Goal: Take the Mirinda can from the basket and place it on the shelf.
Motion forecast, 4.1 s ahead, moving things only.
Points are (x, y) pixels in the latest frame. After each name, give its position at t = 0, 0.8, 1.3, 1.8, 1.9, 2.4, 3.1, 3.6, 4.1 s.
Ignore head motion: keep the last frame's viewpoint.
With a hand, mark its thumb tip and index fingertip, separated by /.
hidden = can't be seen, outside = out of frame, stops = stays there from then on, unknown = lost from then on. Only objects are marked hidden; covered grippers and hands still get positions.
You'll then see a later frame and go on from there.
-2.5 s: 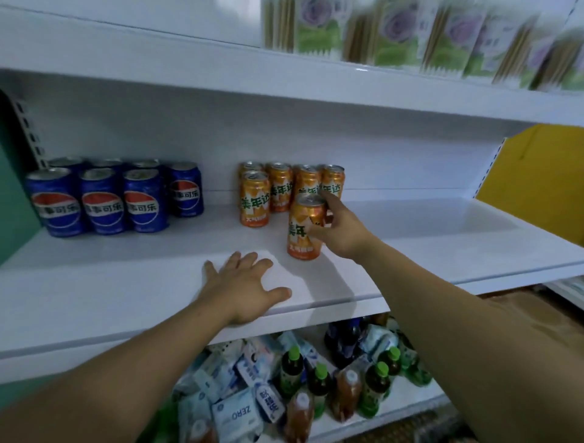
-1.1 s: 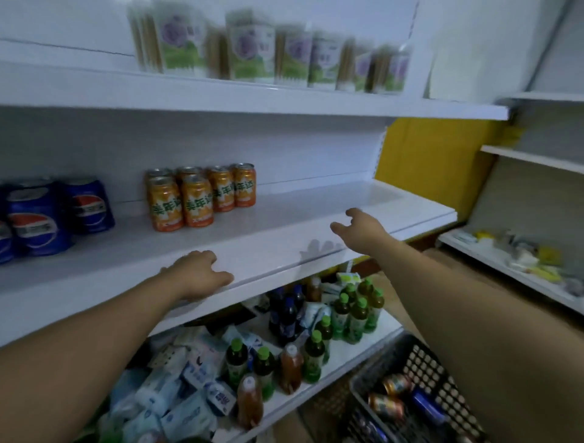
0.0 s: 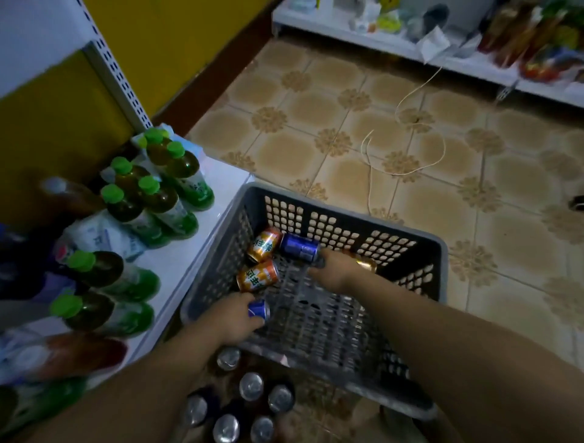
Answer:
blue Pepsi can: (258, 311) (266, 302) (180, 265) hidden hidden hidden hidden hidden hidden
left hand: (266, 320)/(255, 303) (247, 298)/(236, 281) (145, 258)/(123, 214) unknown
right hand: (307, 270)/(315, 258) (269, 296)/(279, 295) (139, 347)/(194, 268) unknown

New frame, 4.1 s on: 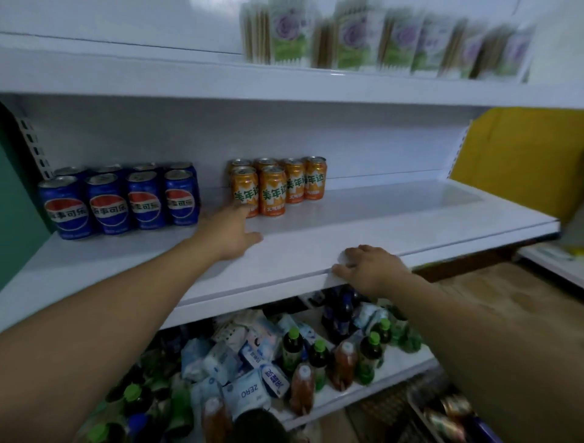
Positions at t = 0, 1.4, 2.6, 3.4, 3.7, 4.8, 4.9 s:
orange Mirinda can: hidden outside (551, 334) (329, 230) (318, 212) (306, 194) (301, 191)
left hand: (264, 233)/(252, 199) outside (573, 367)/(549, 327) (309, 271)/(290, 244) stops
right hand: (331, 265)/(345, 253) outside (564, 324)/(582, 314) (325, 224)/(339, 198) (320, 210)/(333, 183) (303, 204)/(314, 191) (315, 209)/(327, 198)

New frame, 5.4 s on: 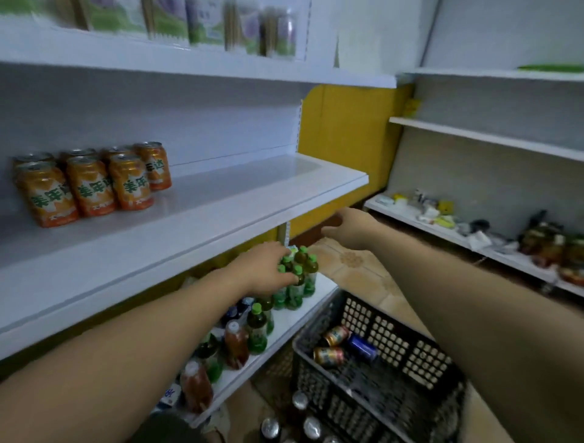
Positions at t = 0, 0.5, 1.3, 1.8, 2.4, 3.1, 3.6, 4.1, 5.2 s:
orange Mirinda can: (328, 356) (328, 356) (335, 355) (347, 335) (317, 241) (180, 208) (183, 185) (179, 176) (178, 169)
left hand: (301, 275)/(290, 247) (367, 360)/(356, 335) (334, 365)/(327, 360) (343, 329)/(332, 335) (324, 237)/(307, 221) (191, 207)/(168, 168) (188, 183)/(176, 150) (178, 176)/(165, 153) (209, 186)/(192, 156)
right hand: (318, 227)/(335, 210) (408, 326)/(417, 319) (343, 364)/(345, 349) (348, 344)/(358, 337) (312, 268)/(319, 242) (212, 230)/(219, 214) (213, 223)/(219, 211) (217, 221)/(221, 212) (241, 221)/(249, 213)

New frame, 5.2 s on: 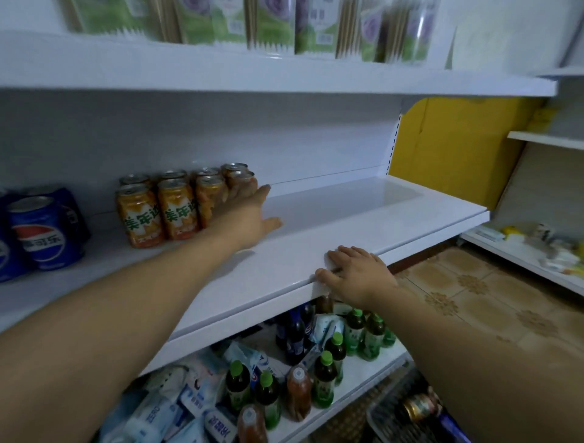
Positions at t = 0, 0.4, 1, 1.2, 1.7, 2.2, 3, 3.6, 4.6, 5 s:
blue Pepsi can: (454, 427) (454, 427) (454, 427) (454, 427) (457, 438) (457, 423) (477, 299) (148, 298) outside outside
left hand: (282, 218)/(266, 182) (496, 385)/(474, 325) outside outside outside (457, 434)/(454, 433) (497, 355)/(466, 307) (74, 349)/(66, 316) outside outside
right hand: (315, 267)/(325, 252) (557, 366)/(580, 348) outside (503, 436)/(516, 435) outside/(473, 442) (471, 434)/(467, 436) (465, 284)/(480, 265) (114, 293)/(163, 227) outside outside

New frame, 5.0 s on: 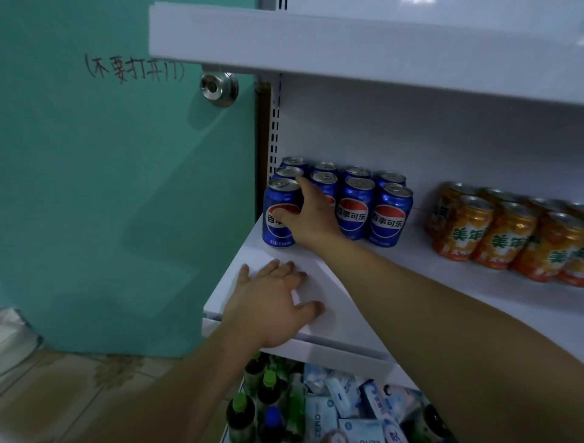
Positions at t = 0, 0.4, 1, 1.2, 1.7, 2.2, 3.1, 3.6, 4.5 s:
orange Mirinda can: outside outside outside outside outside outside outside outside (569, 321)
left hand: (320, 300)/(306, 263) (313, 294)/(296, 262) outside outside outside outside outside outside outside/(548, 257)
right hand: (274, 209)/(296, 175) (342, 222)/(359, 196) outside outside outside outside outside outside outside

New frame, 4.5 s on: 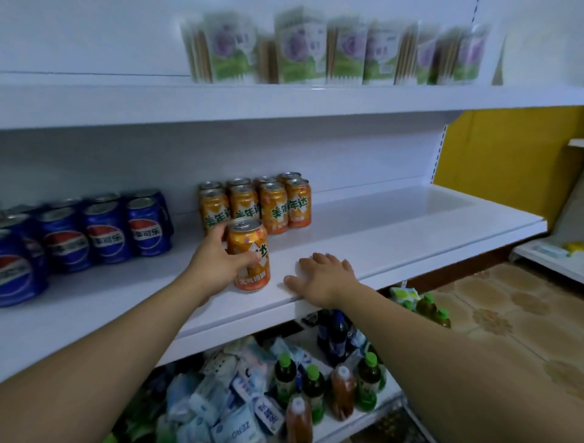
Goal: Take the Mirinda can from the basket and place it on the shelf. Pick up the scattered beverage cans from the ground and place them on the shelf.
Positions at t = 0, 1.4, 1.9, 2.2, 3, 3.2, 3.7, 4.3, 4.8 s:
orange Mirinda can: (249, 255) (214, 229) stops
orange Mirinda can: hidden hidden hidden outside outside outside outside (418, 431) (276, 291)
left hand: (261, 251)/(236, 217) (234, 249)/(215, 224) (373, 399)/(344, 331) outside outside outside outside outside/(398, 416) (229, 339)/(212, 306)
right hand: (284, 276)/(300, 261) (295, 280)/(307, 268) (420, 355)/(441, 323) outside/(496, 439) outside outside outside (420, 432)/(436, 372) (260, 278)/(290, 236)

